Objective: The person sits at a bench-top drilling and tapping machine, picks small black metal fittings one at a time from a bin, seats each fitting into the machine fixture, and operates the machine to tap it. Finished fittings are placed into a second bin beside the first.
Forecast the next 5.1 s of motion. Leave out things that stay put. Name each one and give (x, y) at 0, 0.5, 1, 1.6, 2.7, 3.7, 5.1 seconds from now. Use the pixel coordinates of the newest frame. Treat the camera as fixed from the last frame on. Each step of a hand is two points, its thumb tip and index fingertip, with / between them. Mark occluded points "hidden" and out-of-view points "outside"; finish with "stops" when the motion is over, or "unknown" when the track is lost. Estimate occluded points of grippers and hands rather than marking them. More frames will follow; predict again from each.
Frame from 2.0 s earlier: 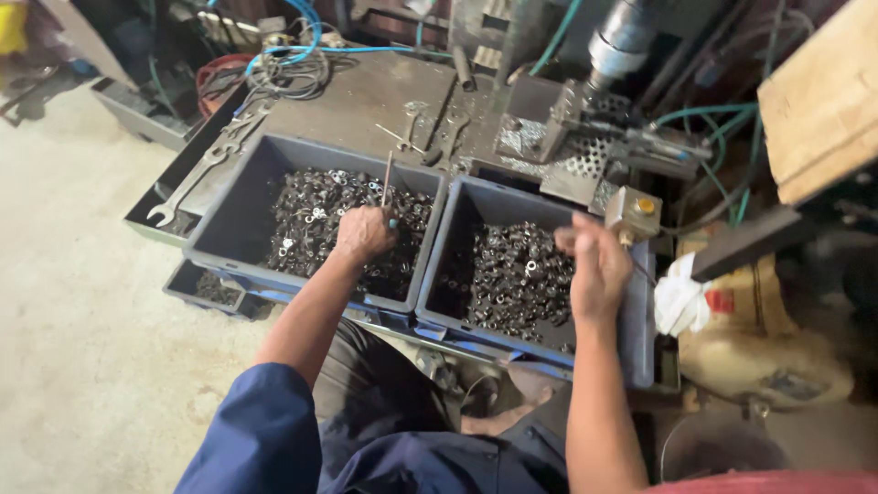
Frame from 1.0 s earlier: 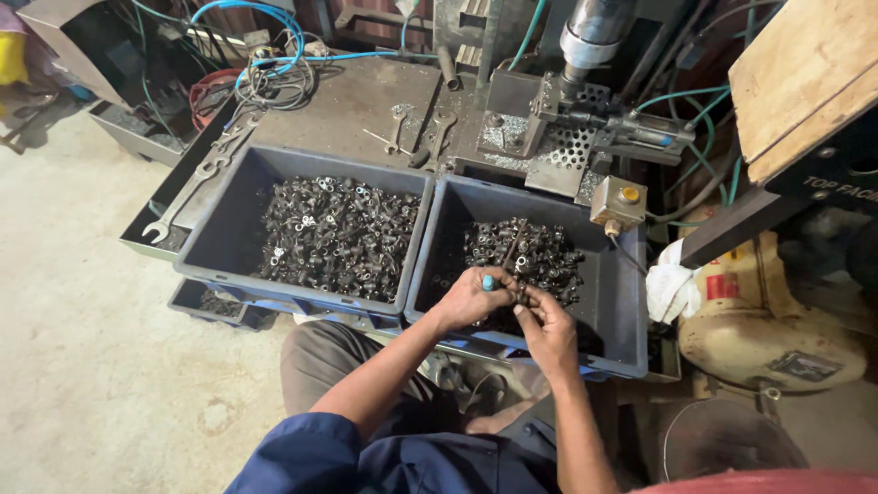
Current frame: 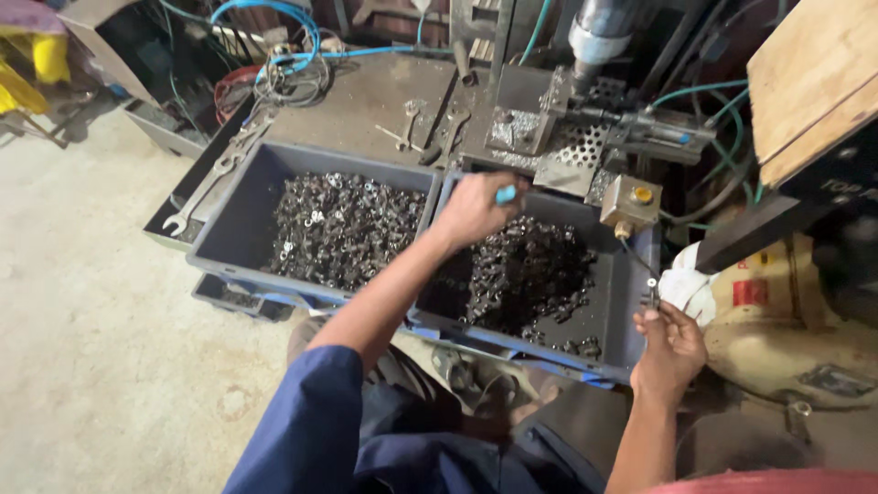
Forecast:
screwdriver with blue handle: (528, 188) (578, 112) (471, 220) (477, 230) (384, 178) (384, 200) (476, 237)
small black metal fitting: (653, 294) (645, 295) (614, 241) (583, 122) (587, 112) stops
left hand: (519, 207)/(522, 192) (554, 125)/(552, 117) (466, 224)/(471, 208) (467, 238)/(476, 216) (378, 211)/(383, 200) (395, 241)/(390, 230) (458, 279)/(475, 251)
right hand: (650, 314)/(661, 306) (646, 317)/(654, 307) (625, 256)/(631, 244) (598, 109)/(602, 111) (601, 297)/(633, 269) (602, 312)/(616, 295) (660, 309)/(681, 299)

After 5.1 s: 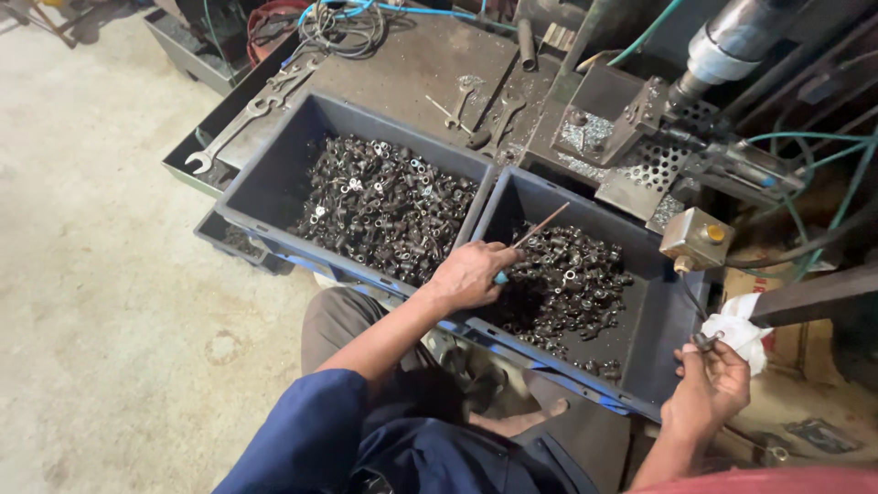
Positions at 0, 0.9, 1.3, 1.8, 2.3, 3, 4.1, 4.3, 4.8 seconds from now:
screwdriver with blue handle: (524, 242) (511, 253) (559, 194) (666, 137) (536, 207) (530, 242) (517, 210) (461, 181) (426, 155)
small black metal fitting: (704, 343) (703, 341) (699, 335) (694, 338) (692, 318) (672, 141) (681, 134) stops
left hand: (497, 281)/(520, 255) (495, 268)/(515, 247) (558, 205)/(563, 193) (636, 133)/(634, 127) (538, 216)/(538, 206) (520, 253)/(531, 234) (519, 221)/(523, 204) (464, 191)/(466, 175) (421, 192)/(424, 181)
right hand: (690, 347)/(714, 342) (709, 344)/(721, 341) (695, 346)/(707, 341) (681, 351)/(691, 345) (688, 326)/(696, 319) (683, 130)/(684, 134) (680, 244)/(710, 222) (659, 311)/(710, 286) (647, 347)/(667, 334)

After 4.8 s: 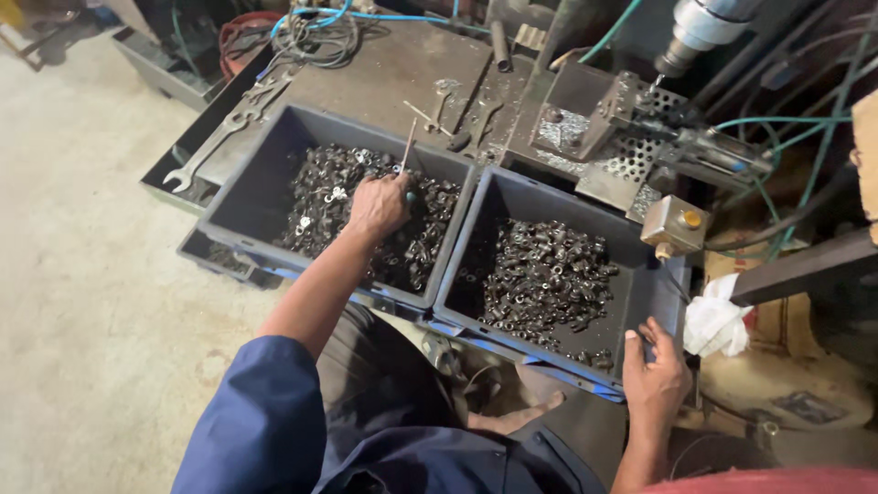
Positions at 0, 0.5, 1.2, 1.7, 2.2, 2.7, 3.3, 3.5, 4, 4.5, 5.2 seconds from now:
screwdriver with blue handle: (406, 159) (407, 154) (533, 275) (506, 230) (502, 228) (505, 226) (595, 125) (629, 114) (618, 114) (507, 234) (512, 242)
small black metal fitting: hidden hidden (556, 314) (648, 322) (682, 324) (609, 300) (675, 328) (674, 331) (671, 328) (635, 198) (636, 135)
left hand: (403, 197)/(406, 186) (410, 189)/(409, 180) (549, 304)/(548, 306) (508, 267)/(507, 258) (504, 264)/(501, 256) (495, 257)/(502, 222) (576, 136)/(584, 124) (604, 108)/(605, 107) (597, 136)/(600, 124) (497, 237)/(508, 220) (496, 248)/(509, 230)
right hand: (635, 334)/(653, 320) (642, 337)/(658, 323) (550, 319)/(560, 298) (647, 324)/(658, 307) (687, 342)/(704, 328) (618, 314)/(624, 305) (671, 341)/(686, 339) (670, 343)/(684, 342) (673, 344)/(683, 340) (645, 209)/(651, 200) (650, 129)/(651, 126)

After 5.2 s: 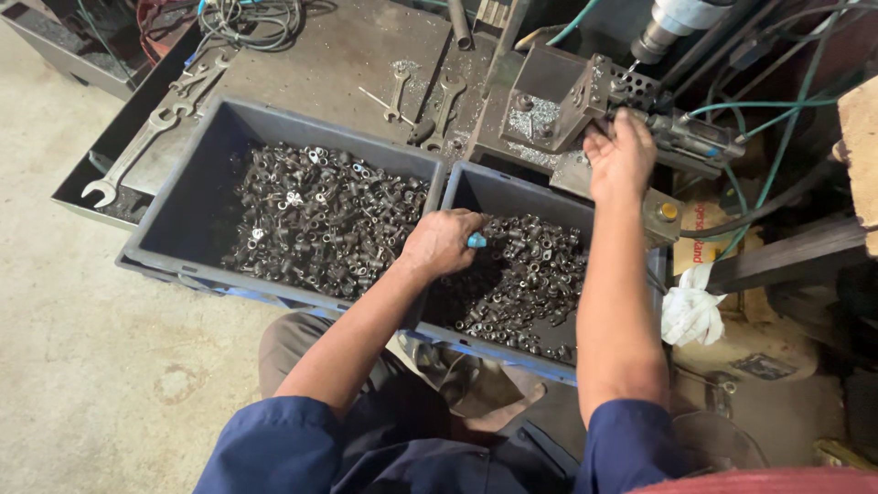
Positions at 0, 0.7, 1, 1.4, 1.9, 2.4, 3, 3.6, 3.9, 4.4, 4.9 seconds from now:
screwdriver with blue handle: (484, 237) (477, 212) (390, 148) (366, 149) (365, 147) (409, 221) (503, 259) (493, 255) (492, 276) (569, 123) (610, 111)
small black metal fitting: (608, 121) (622, 109) stops
small black metal fitting: hidden hidden hidden hidden hidden (438, 261) (505, 318) (601, 309) (663, 314) (654, 317) (654, 316)
left hand: (469, 245)/(481, 225) (469, 224)/(478, 198) (383, 184)/(384, 165) (358, 193)/(362, 186) (359, 190)/(361, 185) (420, 245)/(424, 238) (495, 303)/(501, 291) (485, 291)/(490, 251) (486, 291)/(493, 272) (545, 134)/(555, 120) (585, 101)/(578, 103)
right hand: (620, 112)/(620, 108) (642, 225)/(664, 198) (631, 312)/(652, 291) (633, 323)/(651, 307) (629, 315)/(640, 302) (568, 312)/(579, 293) (509, 312)/(507, 289) (598, 309)/(607, 296) (647, 315)/(660, 309) (628, 320)/(638, 314) (623, 323)/(633, 317)

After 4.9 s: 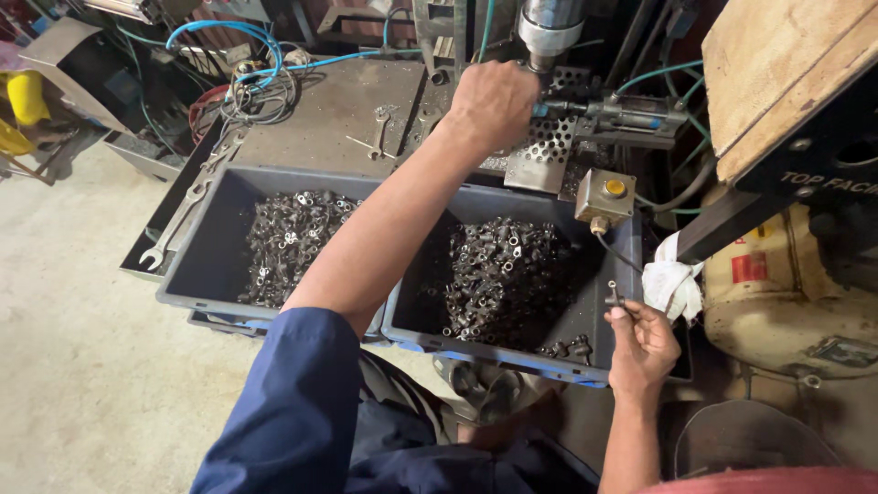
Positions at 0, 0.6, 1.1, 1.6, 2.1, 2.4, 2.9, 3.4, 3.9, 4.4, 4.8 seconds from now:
screwdriver with blue handle: (542, 107) (496, 159) (463, 238) (462, 236) (463, 226) (396, 203) (319, 194) (317, 197) (311, 197) (426, 233) (471, 235)
small black metal fitting: (613, 294) (611, 287) (543, 136) (537, 113) (549, 103) stops
small black metal fitting: hidden hidden hidden hidden hidden hidden hidden hidden hidden (460, 274) (559, 288)
left hand: (515, 104)/(512, 106) (480, 175)/(484, 165) (452, 250)/(462, 227) (451, 254)/(464, 227) (455, 242)/(463, 218) (400, 214)/(399, 193) (319, 230)/(326, 227) (321, 236)/(324, 239) (316, 237)/(319, 237) (434, 275)/(436, 259) (468, 286)/(472, 270)
right hand: (616, 311)/(627, 303) (623, 299)/(630, 291) (568, 137)/(575, 132) (562, 108)/(566, 102) (615, 192)/(633, 166) (593, 238)/(631, 200) (581, 306)/(619, 278) (575, 303)/(589, 286) (559, 311)/(568, 298) (498, 293)/(502, 265) (576, 288)/(571, 276)

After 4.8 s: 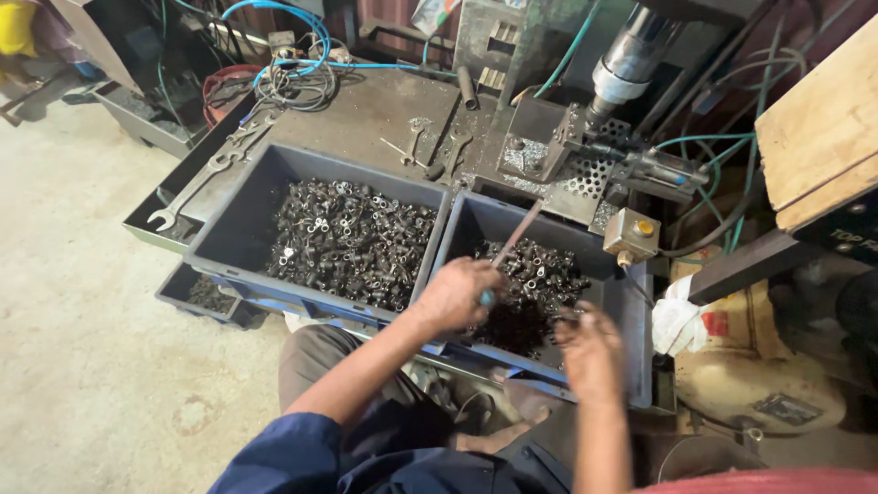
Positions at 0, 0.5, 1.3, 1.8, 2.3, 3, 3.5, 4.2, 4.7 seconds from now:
screwdriver with blue handle: (506, 252) (478, 239) (475, 232) (475, 239) (576, 157) (596, 153) (486, 235) (490, 251) (491, 248)
small black metal fitting: (571, 316) (648, 331) (641, 370) (628, 299) (627, 314) (619, 316) (602, 279) (591, 161) (611, 155)
left hand: (496, 300)/(501, 285) (467, 285)/(477, 269) (460, 270)/(471, 228) (467, 256)/(475, 233) (555, 157)/(551, 156) (574, 150)/(572, 149) (478, 246)/(489, 229) (477, 264)/(494, 241) (479, 262)/(495, 238)
right hand: (586, 318)/(583, 306) (653, 335)/(665, 325) (652, 375)/(652, 358) (633, 302)/(635, 296) (626, 331)/(637, 327) (623, 330)/(631, 324) (611, 293)/(616, 285) (599, 147)/(602, 146) (638, 231)/(649, 224)

